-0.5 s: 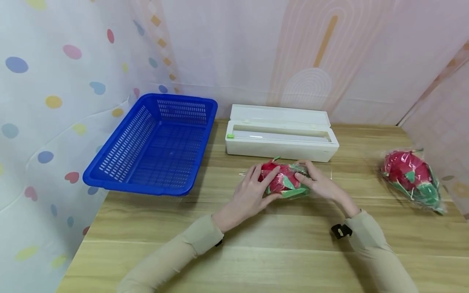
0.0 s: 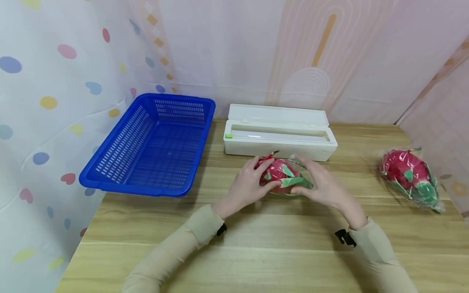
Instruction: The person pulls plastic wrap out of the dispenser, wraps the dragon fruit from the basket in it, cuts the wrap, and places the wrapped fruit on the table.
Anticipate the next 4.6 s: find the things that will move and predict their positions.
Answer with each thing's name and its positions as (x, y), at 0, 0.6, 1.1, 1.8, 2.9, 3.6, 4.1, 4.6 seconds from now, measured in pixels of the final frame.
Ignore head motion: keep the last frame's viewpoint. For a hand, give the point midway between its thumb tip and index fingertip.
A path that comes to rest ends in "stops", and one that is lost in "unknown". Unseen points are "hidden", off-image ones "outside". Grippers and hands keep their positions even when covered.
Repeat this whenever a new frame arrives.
left hand: (266, 171) (259, 160) (259, 161) (266, 167) (266, 167) (259, 165) (246, 179) (244, 178)
right hand: (282, 169) (275, 177) (304, 190) (311, 181) (298, 179) (294, 184) (296, 170) (282, 177)

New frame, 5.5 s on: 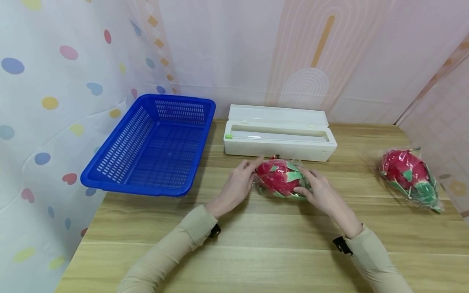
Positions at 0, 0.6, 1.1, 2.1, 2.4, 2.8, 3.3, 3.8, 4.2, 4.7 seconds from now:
red dragon fruit in plastic wrap: (283, 178) (282, 177) (282, 176) (281, 174) (280, 173) (279, 174) (287, 172) (316, 171) (334, 171) (358, 171)
left hand: (246, 166) (255, 167) (255, 165) (257, 162) (263, 172) (262, 172) (262, 171) (250, 154) (243, 149) (243, 149)
right hand: (284, 176) (282, 174) (282, 173) (272, 172) (265, 175) (263, 175) (275, 174) (304, 172) (322, 173) (344, 172)

